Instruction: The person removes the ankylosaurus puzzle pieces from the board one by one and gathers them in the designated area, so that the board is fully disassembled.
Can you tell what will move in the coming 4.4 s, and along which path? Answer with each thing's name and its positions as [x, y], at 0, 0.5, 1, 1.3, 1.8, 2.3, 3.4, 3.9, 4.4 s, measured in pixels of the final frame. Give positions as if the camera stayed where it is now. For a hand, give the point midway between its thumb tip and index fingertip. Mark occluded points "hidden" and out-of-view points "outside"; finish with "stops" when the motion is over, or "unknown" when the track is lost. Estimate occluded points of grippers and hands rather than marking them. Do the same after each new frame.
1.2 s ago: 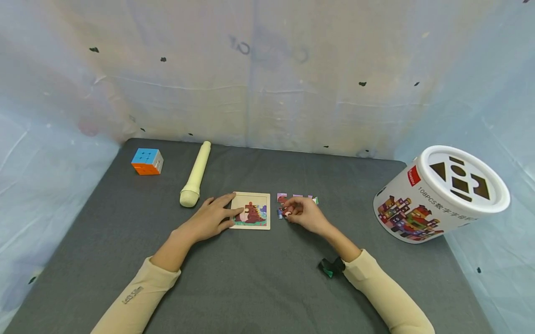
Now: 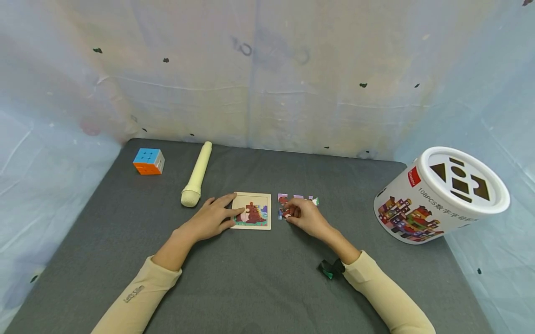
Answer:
right hand: [281, 215] [281, 215] [281, 215] [281, 216] [275, 211] [248, 208] [243, 209] [245, 210] [247, 209]

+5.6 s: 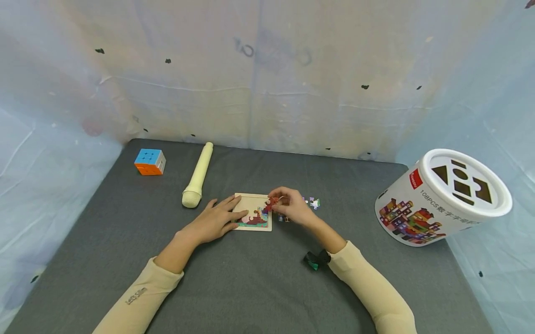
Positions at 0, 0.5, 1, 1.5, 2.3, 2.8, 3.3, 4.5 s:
dark red puzzle piece: [271, 203] [292, 205] [302, 210] [303, 213] stops
right hand: [266, 202] [288, 205] [295, 212] stops

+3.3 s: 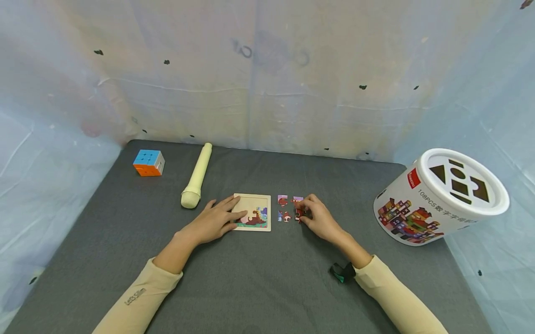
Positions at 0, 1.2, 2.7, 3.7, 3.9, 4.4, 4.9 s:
right hand: [294, 214] [293, 216] [260, 213] [256, 214] stops

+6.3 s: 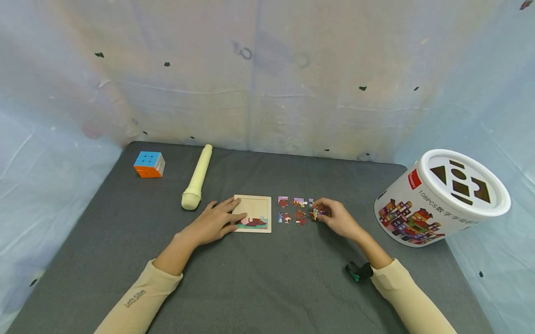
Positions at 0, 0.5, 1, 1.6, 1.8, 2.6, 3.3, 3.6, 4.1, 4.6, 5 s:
right hand: [311, 213] [311, 217] [310, 217] [310, 218] [310, 218] [310, 219] [284, 212] [252, 218] [235, 221] stops

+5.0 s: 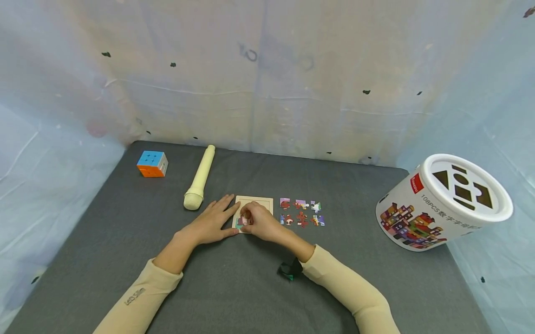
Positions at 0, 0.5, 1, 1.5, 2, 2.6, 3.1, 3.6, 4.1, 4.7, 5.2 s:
green and pink corner puzzle piece: [242, 223] [242, 222] [243, 222] [243, 225] [244, 226] [260, 226] [285, 232] [287, 234] stops
right hand: [236, 223] [237, 222] [237, 218] [238, 219] [239, 222] [257, 221] [281, 226] [282, 229] [283, 231] [282, 236] [282, 237]

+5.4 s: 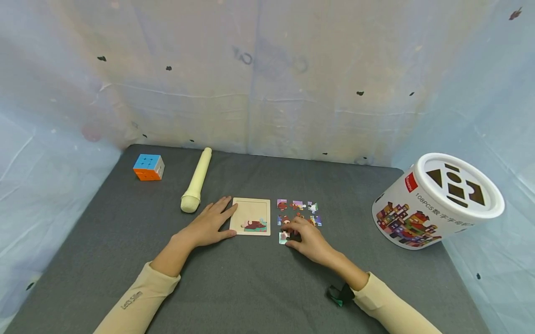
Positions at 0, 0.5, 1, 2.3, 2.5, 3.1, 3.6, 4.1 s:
right hand: [279, 238] [279, 238] [263, 226] [246, 229] stops

